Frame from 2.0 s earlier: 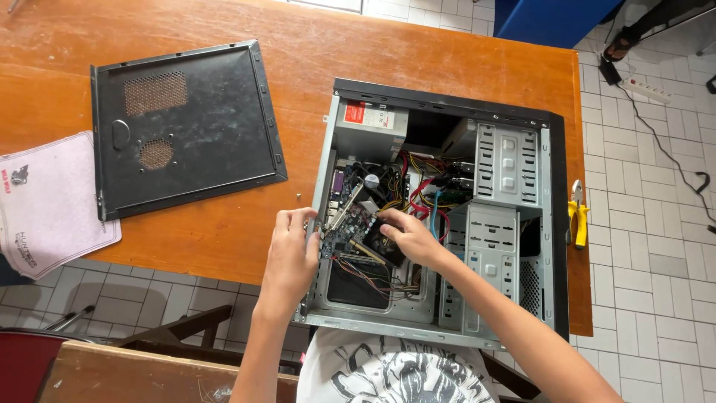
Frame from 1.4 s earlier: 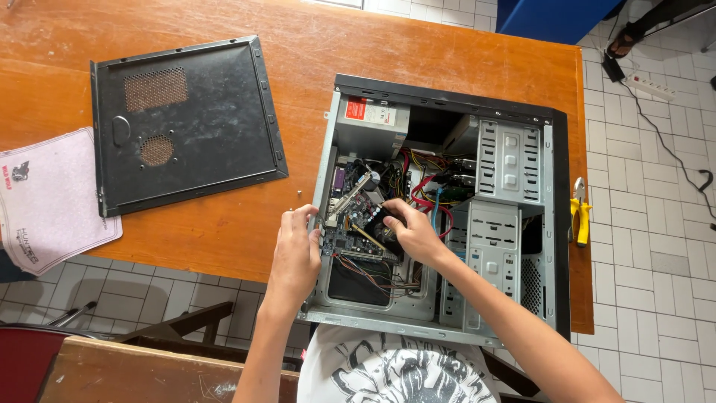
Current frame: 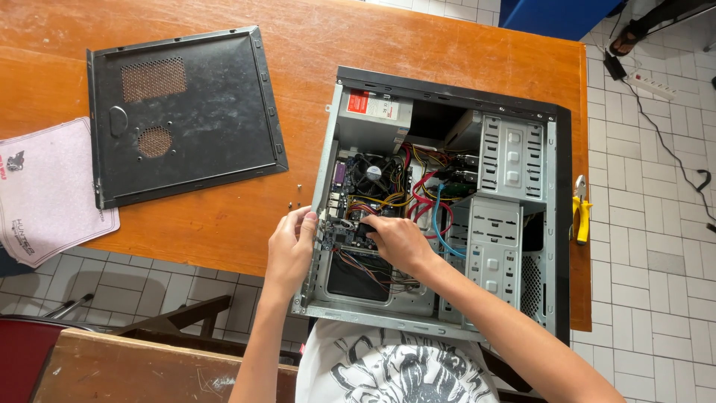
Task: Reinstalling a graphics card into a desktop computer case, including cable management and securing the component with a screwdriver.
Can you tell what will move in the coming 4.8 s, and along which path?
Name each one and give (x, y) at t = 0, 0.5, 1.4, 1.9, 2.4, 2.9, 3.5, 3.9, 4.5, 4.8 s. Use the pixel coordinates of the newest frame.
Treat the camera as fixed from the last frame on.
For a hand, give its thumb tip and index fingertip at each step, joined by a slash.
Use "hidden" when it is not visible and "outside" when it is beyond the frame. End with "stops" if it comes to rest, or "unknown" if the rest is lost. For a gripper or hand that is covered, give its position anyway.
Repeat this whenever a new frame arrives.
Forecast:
graphics card: (356, 233) (356, 233) (355, 235) (355, 235) (355, 235) (358, 236) (360, 239) (370, 240) stops
left hand: (313, 212)/(312, 210) (322, 214)/(312, 202) (321, 215)/(314, 203) (319, 216)/(314, 203) (319, 217)/(314, 203) (318, 219)/(313, 203) (320, 220)/(315, 207) (328, 229)/(316, 207) (295, 222)/(299, 209) (298, 222)/(302, 215)
right hand: (371, 234)/(364, 224) (371, 234)/(363, 222) (371, 235)/(363, 223) (370, 235)/(363, 224) (369, 237)/(364, 226) (373, 235)/(371, 225) (371, 237)/(374, 229) (434, 237)/(427, 226) (568, 274)/(552, 273) (556, 275)/(552, 270)

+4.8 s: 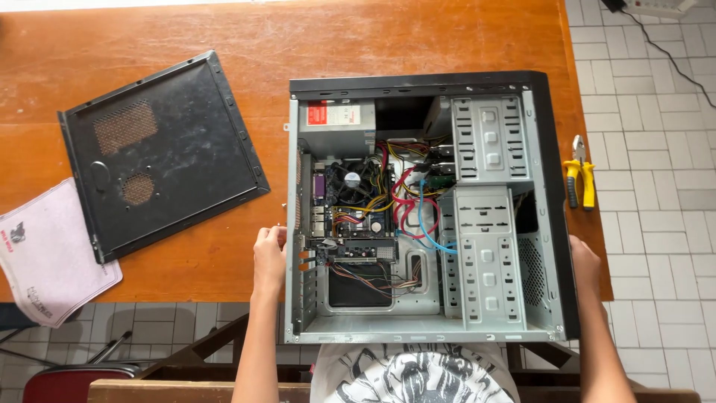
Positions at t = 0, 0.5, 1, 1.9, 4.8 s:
red and black screwdriver: hidden (586, 213) (620, 199) (384, 278) (289, 224)
left hand: (286, 242)/(289, 234) (275, 233)/(279, 224) (291, 236)/(296, 235) (282, 258)/(276, 247) (437, 377)/(440, 356)
right hand: (565, 247)/(560, 242) (575, 252)/(575, 240) (598, 243)/(596, 236) (431, 307)/(417, 275) (294, 234)/(294, 211)

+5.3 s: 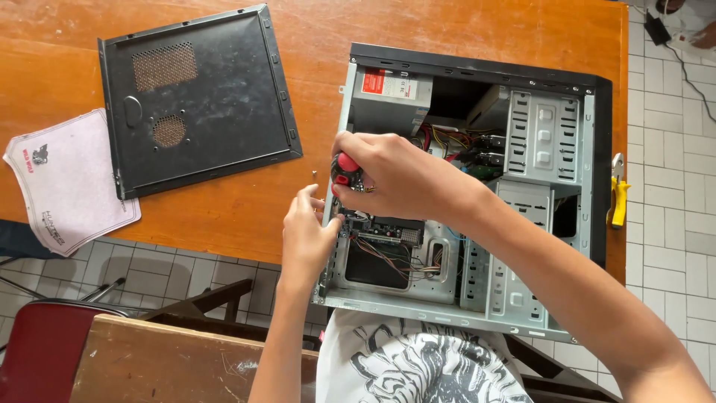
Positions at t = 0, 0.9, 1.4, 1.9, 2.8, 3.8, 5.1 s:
left hand: (339, 218)/(315, 188) (332, 208)/(330, 201) (333, 209)/(331, 202) (334, 208)/(330, 197) stops
right hand: (338, 192)/(342, 168) (331, 192)/(330, 170) (332, 194)/(328, 167) (334, 194)/(328, 163) (334, 202)/(321, 167) (341, 204)/(328, 171) (339, 193)/(332, 165)

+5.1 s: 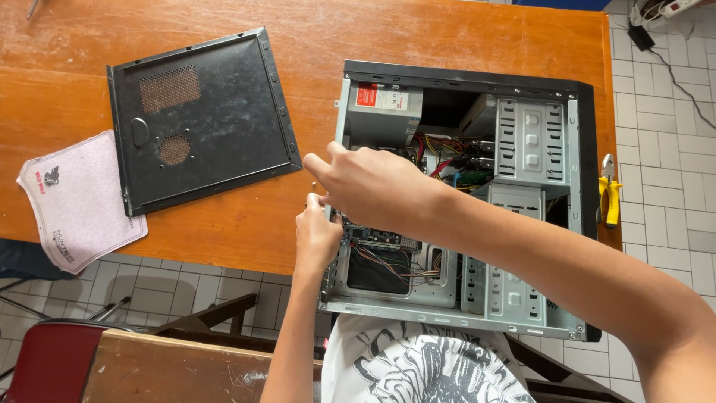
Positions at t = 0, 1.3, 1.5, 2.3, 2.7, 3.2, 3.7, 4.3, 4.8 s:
open desktop computer case: (461, 200) (461, 200) (461, 200) (461, 200) (456, 208) (458, 215) (459, 197) (464, 159) (467, 149)
red and black screwdriver: hidden hidden hidden (710, 254) (616, 354) (623, 348) (657, 293) (651, 149) (636, 142)
left hand: (336, 218)/(328, 206) (336, 217)/(329, 207) (337, 224)/(331, 211) (327, 210)/(327, 208) (334, 214)/(332, 197) (342, 207)/(333, 194) (355, 233)/(338, 209) (390, 232)/(372, 225) (248, 193)/(257, 174)
right hand: (336, 201)/(329, 175) (333, 202)/(325, 177) (334, 206)/(320, 182) outside/(703, 192) (591, 320)/(602, 317) (580, 317)/(600, 311) (613, 271)/(628, 276) (631, 117)/(656, 120) (644, 89)/(653, 108)

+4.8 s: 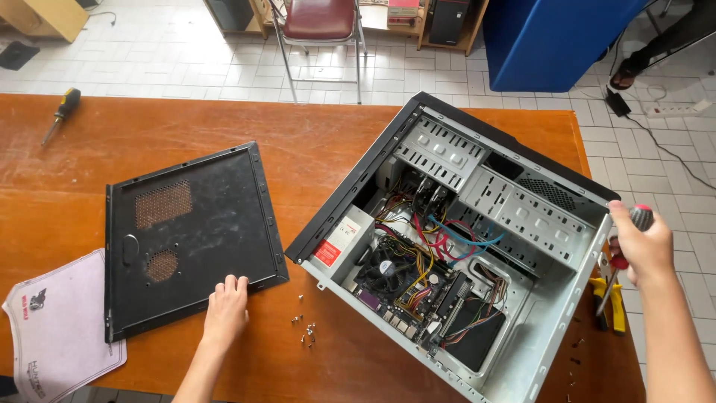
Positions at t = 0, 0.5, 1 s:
red and black screwdriver: (621, 255) (588, 368) (572, 369)
black vented side panel: (192, 240) (193, 242) (168, 239)
left hand: (233, 306)/(243, 286) (227, 305)/(237, 293) (202, 272)/(213, 259)
right hand: (617, 204)/(630, 221) (604, 332)/(610, 331) (584, 340)/(592, 343)

